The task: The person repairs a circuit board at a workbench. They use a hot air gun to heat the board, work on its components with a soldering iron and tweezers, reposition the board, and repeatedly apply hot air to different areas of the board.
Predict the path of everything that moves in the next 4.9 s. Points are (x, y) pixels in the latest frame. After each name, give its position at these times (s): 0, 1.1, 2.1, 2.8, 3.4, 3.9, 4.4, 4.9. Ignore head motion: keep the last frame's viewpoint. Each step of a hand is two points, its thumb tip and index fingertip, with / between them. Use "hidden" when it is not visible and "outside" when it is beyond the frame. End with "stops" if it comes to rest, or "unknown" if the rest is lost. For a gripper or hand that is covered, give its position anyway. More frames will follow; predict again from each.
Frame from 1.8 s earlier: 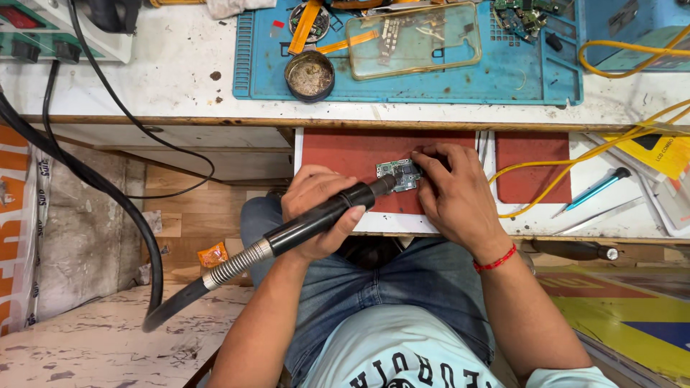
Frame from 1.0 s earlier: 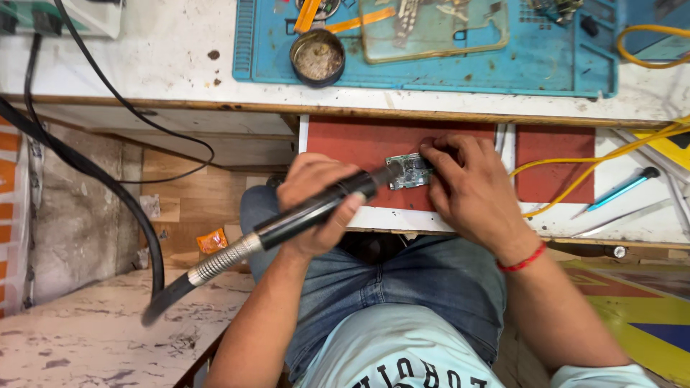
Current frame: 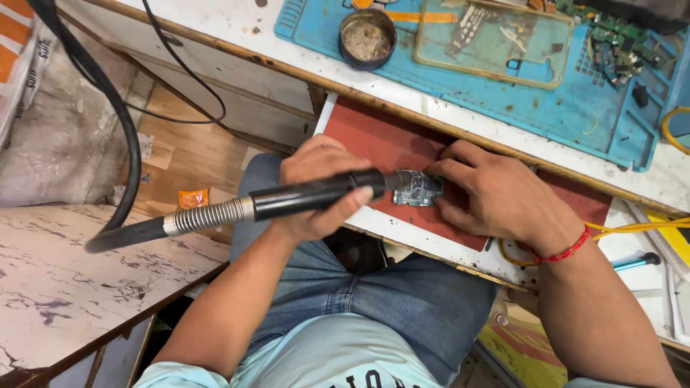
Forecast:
black hot air gun: (313, 195) (303, 205) (310, 212) (302, 206) (306, 211) (304, 211) (306, 219) (310, 209)
small green circuit board: (416, 189) (426, 188) (429, 181) (427, 180) (428, 183) stops
left hand: (365, 194)/(364, 165) (361, 208)/(358, 178) (364, 206)/(360, 175) (361, 209)/(358, 179) (361, 210)/(360, 179) (360, 209)/(357, 178) (359, 206)/(356, 176) (365, 205)/(360, 174)

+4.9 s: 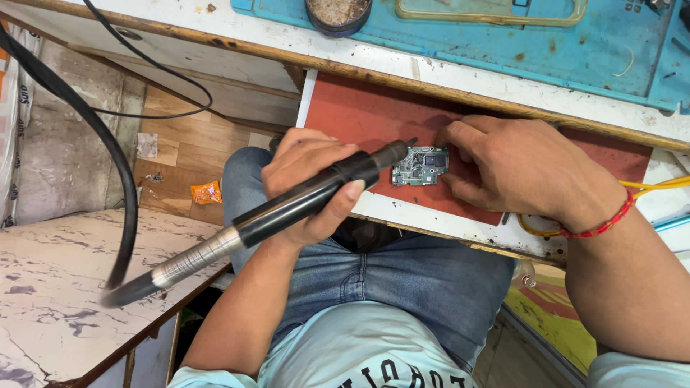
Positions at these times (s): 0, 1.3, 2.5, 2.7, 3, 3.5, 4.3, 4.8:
black hot air gun: (302, 199) (287, 200) (276, 195) (270, 201) (269, 229) (281, 225) (286, 176) (303, 193)
small green circuit board: (419, 166) (424, 166) (412, 202) (412, 202) (412, 202) (412, 202) (425, 253) (430, 196)
large red work mat: (404, 135) (404, 135) (411, 142) (411, 142) (413, 170) (417, 168) (418, 201) (418, 201)
left hand: (362, 189)/(353, 154) (335, 193)/(336, 158) (335, 187)/(334, 148) (326, 191)/(327, 151) (324, 225)/(328, 184) (340, 225)/(345, 186) (333, 172)/(348, 147) (357, 185)/(358, 157)
right hand: (452, 179)/(446, 144) (444, 181)/(444, 146) (427, 211)/(447, 201) (430, 223)/(432, 209) (446, 257)/(443, 243) (470, 255)/(492, 247) (439, 244)/(438, 197) (443, 202)/(448, 156)

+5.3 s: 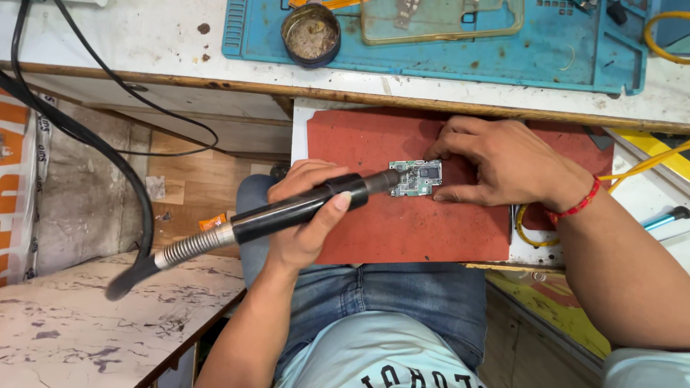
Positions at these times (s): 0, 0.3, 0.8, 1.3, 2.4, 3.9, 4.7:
black hot air gun: (296, 210) (318, 228) (316, 230) (316, 225) (307, 219) (313, 221) (298, 209)
left hand: (352, 204)/(350, 176) (363, 216)/(355, 182) (357, 211)/(354, 183) (358, 205)/(349, 175) (362, 210)/(353, 177) (359, 205)/(351, 176) (354, 199)/(348, 175)

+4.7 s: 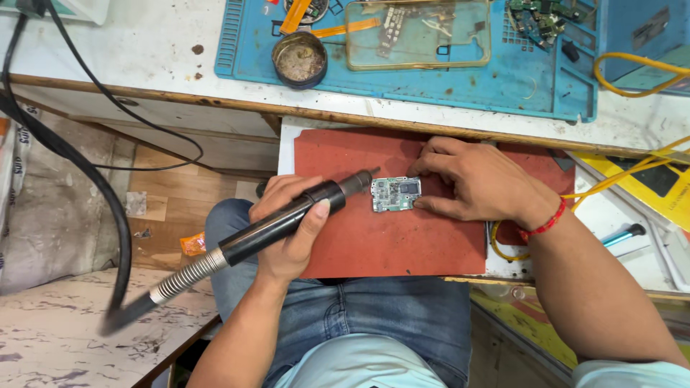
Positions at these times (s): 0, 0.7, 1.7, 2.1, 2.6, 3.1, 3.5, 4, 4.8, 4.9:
black hot air gun: (280, 224) (282, 223) (298, 230) (291, 223) (297, 228) (299, 236) (289, 227) (297, 233) (307, 234) (297, 226)
left hand: (336, 215)/(331, 191) (339, 214)/(333, 189) (343, 217)/(340, 195) (345, 216)/(338, 190) (344, 217)/(340, 193) (343, 218)/(338, 195) (340, 215)/(335, 192) (342, 219)/(336, 193) (356, 224)/(343, 186) (357, 226)/(344, 187)

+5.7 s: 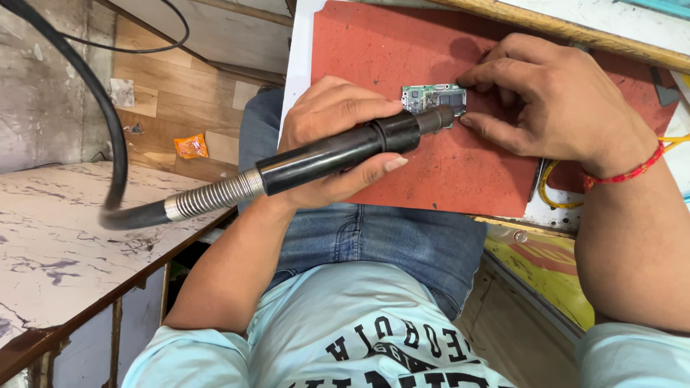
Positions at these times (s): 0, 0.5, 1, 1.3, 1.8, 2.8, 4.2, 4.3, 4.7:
black hot air gun: (334, 153) (318, 151) (319, 152) (322, 154) (323, 150) (317, 136) (301, 138) (293, 136) (286, 129)
left hand: (394, 150)/(384, 94) (382, 148)/(377, 106) (387, 154)/(380, 116) (388, 157)/(381, 116) (384, 139)/(375, 95) (376, 124)/(368, 86) (363, 121)/(355, 88) (364, 124)/(355, 91) (359, 120)/(354, 90)
right hand: (472, 122)/(469, 85) (473, 122)/(468, 85) (473, 122)/(468, 85) (474, 123)/(467, 85) (472, 118)/(467, 83) (466, 114)/(462, 77) stops

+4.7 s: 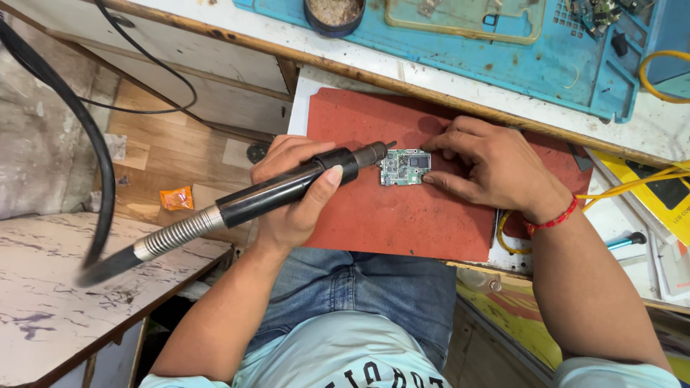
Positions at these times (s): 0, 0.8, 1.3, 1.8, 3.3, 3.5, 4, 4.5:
black hot air gun: (285, 189) (297, 199) (309, 202) (295, 194) (289, 192) stops
left hand: (347, 182)/(342, 158) (346, 178)/(341, 156) (358, 197)/(355, 168) (348, 183)/(346, 164) (347, 181)/(343, 159) stops

